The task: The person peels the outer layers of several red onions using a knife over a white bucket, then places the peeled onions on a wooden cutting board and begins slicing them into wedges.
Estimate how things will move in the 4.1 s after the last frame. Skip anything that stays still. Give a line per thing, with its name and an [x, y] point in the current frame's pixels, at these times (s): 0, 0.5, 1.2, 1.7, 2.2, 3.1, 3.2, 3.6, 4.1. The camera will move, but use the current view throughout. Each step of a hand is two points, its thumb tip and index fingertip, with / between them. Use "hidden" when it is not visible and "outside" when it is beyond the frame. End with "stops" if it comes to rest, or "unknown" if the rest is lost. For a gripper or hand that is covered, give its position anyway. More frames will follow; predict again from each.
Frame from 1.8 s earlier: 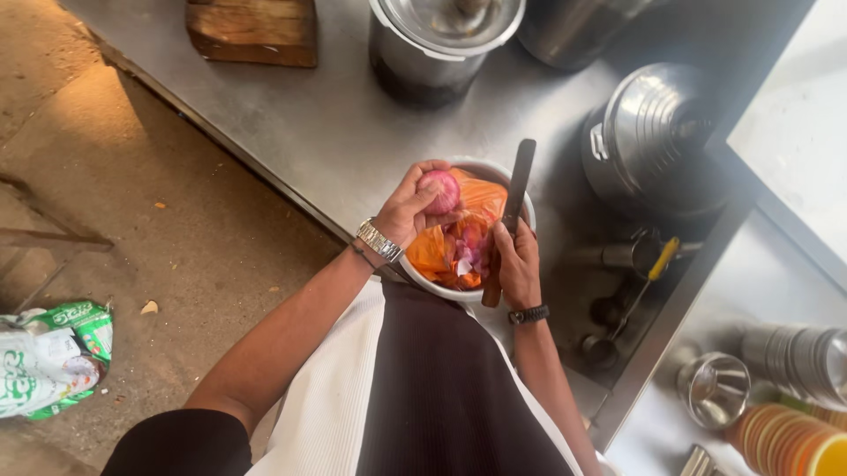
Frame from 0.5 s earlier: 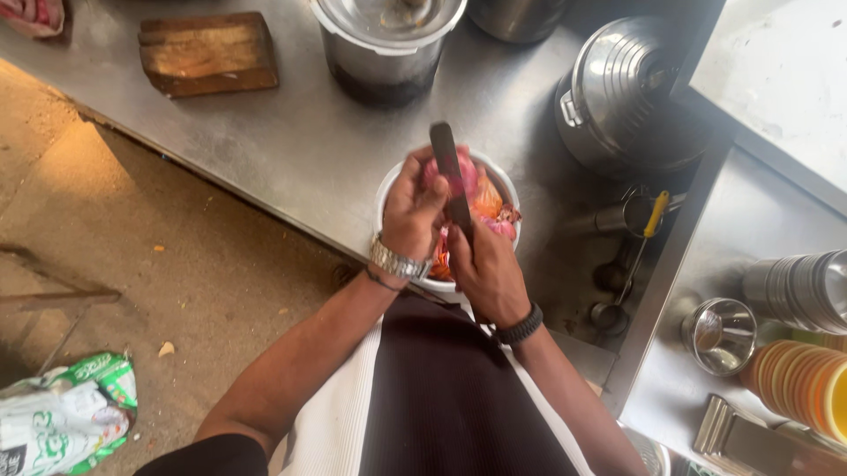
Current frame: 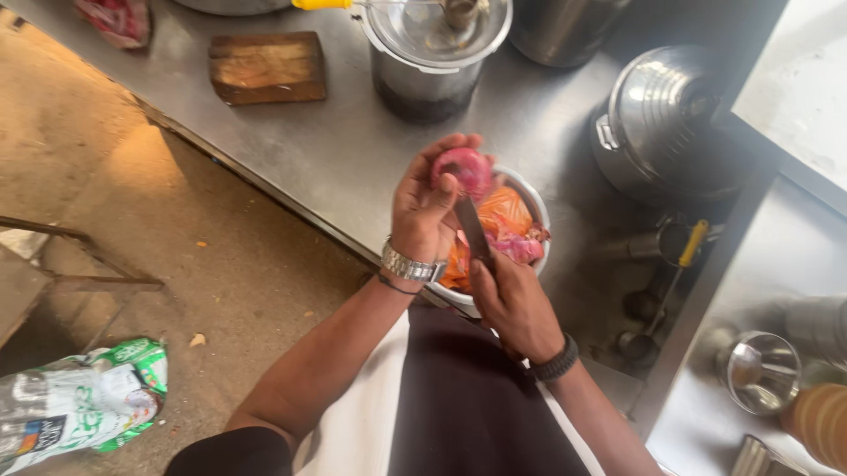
long knife with wooden handle: [478, 246] [482, 222] [520, 231] [496, 245] [505, 231] [502, 238] [505, 252] [568, 244] [583, 242]
small red onion: [462, 175] [485, 190] [441, 208] [457, 204] [478, 207] [512, 205] [503, 196] [513, 207] [517, 213]
left hand: [453, 185]/[460, 146] [508, 231]/[488, 158] [429, 179]/[453, 185] [454, 203]/[465, 177] [482, 204]/[488, 173] [502, 202]/[512, 169] [514, 212]/[510, 165] [540, 247]/[512, 167] [541, 236]/[518, 177]
right hand: [472, 258]/[469, 272] [484, 250]/[486, 285] [505, 245]/[514, 246] [492, 251]/[491, 276] [503, 240]/[497, 258] [501, 255]/[498, 274] [501, 261]/[503, 286] [558, 250]/[548, 269] [542, 262]/[557, 249]

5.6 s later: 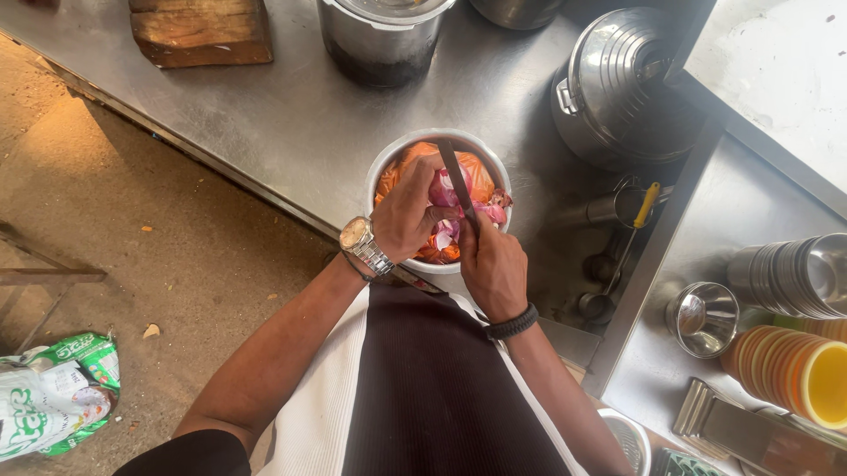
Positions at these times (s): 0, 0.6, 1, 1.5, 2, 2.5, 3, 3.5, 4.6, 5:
long knife with wooden handle: [470, 218] [509, 197] [486, 203] [477, 202] [507, 203] [468, 207] [496, 201] [496, 210] [477, 207] [471, 215]
small red onion: [449, 189] [450, 204] [445, 210] [442, 214] [441, 220] [435, 225] [438, 230] [432, 219] [434, 230] [432, 234]
left hand: [464, 210]/[451, 161] [461, 226]/[455, 175] [463, 234]/[448, 181] [452, 231]/[439, 187] [456, 247]/[433, 199] [443, 246]/[433, 202] [445, 260]/[433, 205] [440, 232]/[443, 196] [447, 252]/[439, 204] [445, 256]/[438, 208]
right hand: [462, 225]/[468, 222] [476, 214]/[486, 196] [471, 215]/[473, 204] [464, 219]/[467, 209] [481, 212]/[477, 211] [453, 227]/[459, 218] [470, 217]/[478, 220] [471, 226]/[467, 206] [455, 236]/[459, 224] [452, 238]/[457, 230]

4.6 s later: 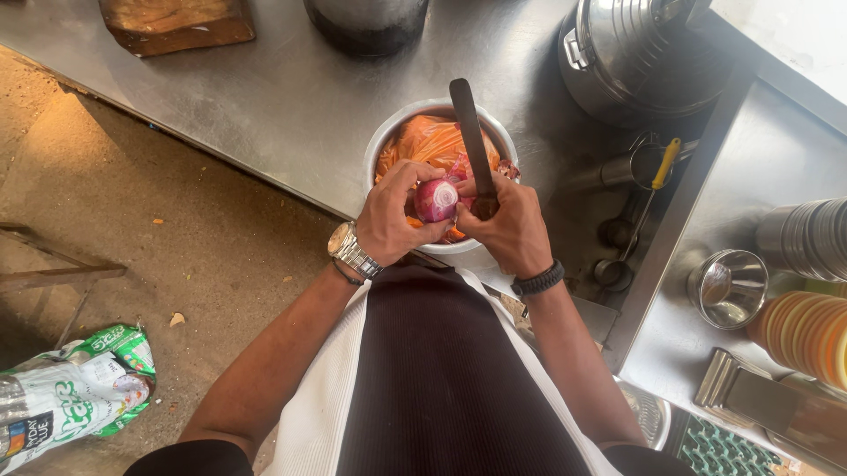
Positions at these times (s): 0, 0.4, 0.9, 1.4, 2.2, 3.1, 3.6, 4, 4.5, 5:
long knife with wooden handle: [480, 172] [474, 180] [508, 173] [494, 182] [449, 194] [480, 171] [495, 178] [506, 170] [506, 176] [498, 187]
small red onion: [435, 200] [434, 204] [433, 203] [424, 186] [414, 165] [436, 182] [439, 186] [445, 192] [441, 192] [435, 197]
left hand: [451, 221]/[439, 171] [449, 226]/[439, 175] [444, 227]/[435, 177] [423, 194]/[428, 163] [398, 170]/[404, 168] [448, 201]/[422, 174] [454, 209]/[427, 170] [452, 214]/[433, 178] [448, 213]/[430, 179] [441, 224]/[443, 175]
right hand: [458, 204]/[462, 191] [455, 207]/[460, 198] [478, 194]/[477, 193] [485, 177]/[466, 194] [439, 201]/[450, 205] [455, 192]/[457, 171] [464, 192]/[466, 182] [474, 184]/[471, 186] [474, 188]/[474, 189] [465, 195]/[460, 186]

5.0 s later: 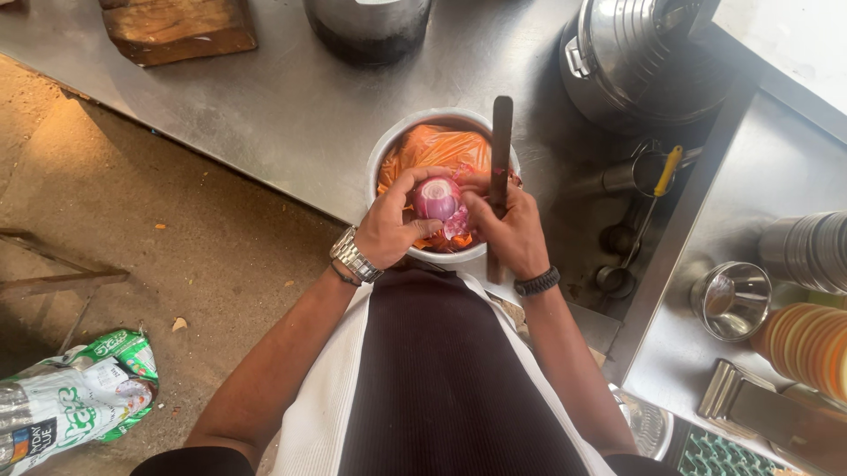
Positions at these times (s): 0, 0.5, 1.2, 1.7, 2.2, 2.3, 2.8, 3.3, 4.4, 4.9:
long knife with wooden handle: [499, 188] [480, 188] [500, 193] [490, 189] [466, 202] [470, 200] [476, 197] [464, 224] [474, 198] [480, 193]
small red onion: [435, 198] [438, 214] [431, 207] [430, 206] [429, 223] [431, 224] [431, 228] [421, 220] [427, 205] [422, 208]
left hand: [442, 225]/[444, 176] [440, 242]/[450, 192] [431, 209]/[439, 185] [427, 210]/[434, 182] [439, 241]/[434, 202] [440, 245]/[432, 204] [439, 247]/[433, 208] [438, 227]/[433, 201] [419, 198]/[427, 185] [427, 217]/[433, 184]
right hand: [466, 196]/[461, 187] [459, 220]/[455, 201] [468, 216]/[463, 211] [467, 193]/[471, 178] [453, 228]/[441, 201] [453, 229]/[442, 204] [453, 225]/[441, 210] [441, 230]/[444, 211] [448, 214]/[448, 202] [455, 193]/[456, 185]

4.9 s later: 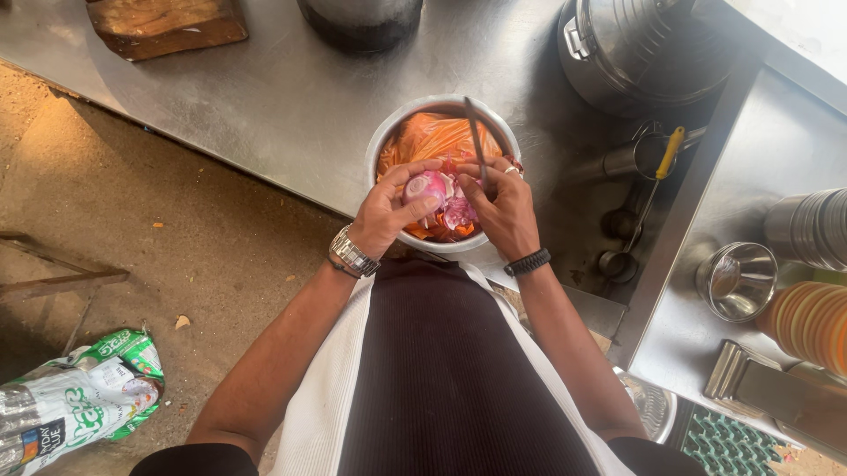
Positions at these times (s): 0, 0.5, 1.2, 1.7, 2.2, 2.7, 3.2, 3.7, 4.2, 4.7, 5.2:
long knife with wooden handle: [483, 175] [467, 186] [499, 175] [474, 182] [473, 181] [505, 192] [520, 207] [486, 190] [475, 197] [469, 202] [468, 200]
small red onion: [425, 192] [425, 201] [424, 204] [407, 206] [367, 198] [283, 160] [292, 133] stops
left hand: [431, 201]/[436, 168] [440, 218]/[432, 180] [424, 231]/[429, 180] [429, 221]/[415, 178] [389, 208]/[378, 180] [307, 169]/[283, 140] [324, 138]/[290, 106] [430, 159]/[433, 137] [428, 189]/[434, 186] [422, 186]/[427, 185] [423, 195]/[426, 167]
right hand: [458, 176]/[458, 168] [448, 206]/[450, 188] [471, 196]/[466, 186] [434, 204]/[441, 190] [449, 201]/[454, 178] [470, 191]/[473, 186] [490, 204]/[494, 200] [471, 197]/[468, 191] [455, 203]/[459, 199] stops

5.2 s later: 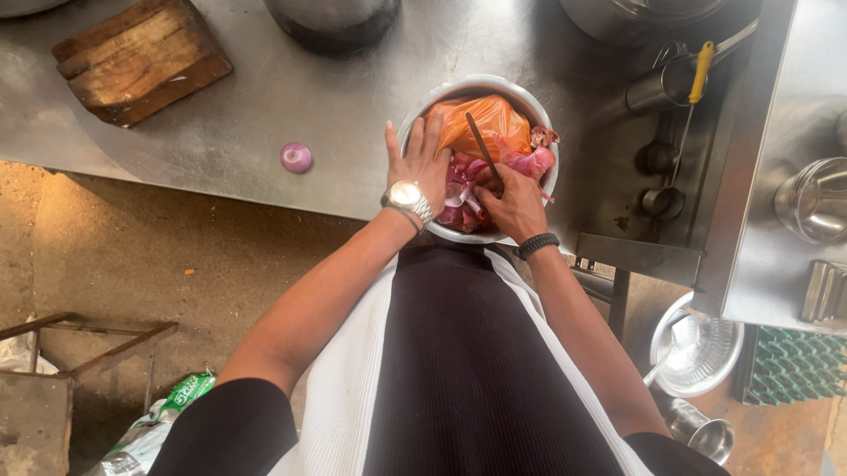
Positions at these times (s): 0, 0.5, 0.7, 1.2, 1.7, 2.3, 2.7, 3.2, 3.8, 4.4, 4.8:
long knife with wooden handle: [495, 176] [515, 174] [530, 162] [523, 160] [530, 159] [571, 161] [558, 200] [549, 190] [530, 177] [549, 188] [546, 198]
large dark red onion: hidden hidden hidden [488, 151] [480, 148] [532, 153] [536, 170] [461, 148] [480, 151] [494, 153] [485, 140]
left hand: [445, 182]/[441, 152] [453, 165]/[458, 146] [473, 163]/[474, 146] [517, 173]/[482, 131] [489, 175]/[474, 113] [467, 167]/[480, 121] [516, 181]/[511, 134] [449, 139]/[452, 119] [484, 152]/[472, 120] [495, 151]/[489, 117] [487, 140]/[475, 101]
right hand: [480, 188]/[485, 178] [491, 178]/[487, 174] [503, 165]/[502, 160] [499, 170]/[496, 154] [510, 153]/[498, 149] [544, 150]/[523, 145] [579, 143]/[528, 181] [548, 194]/[531, 197] [533, 191]/[524, 206] [548, 194]/[542, 216] [538, 212]/[532, 225]

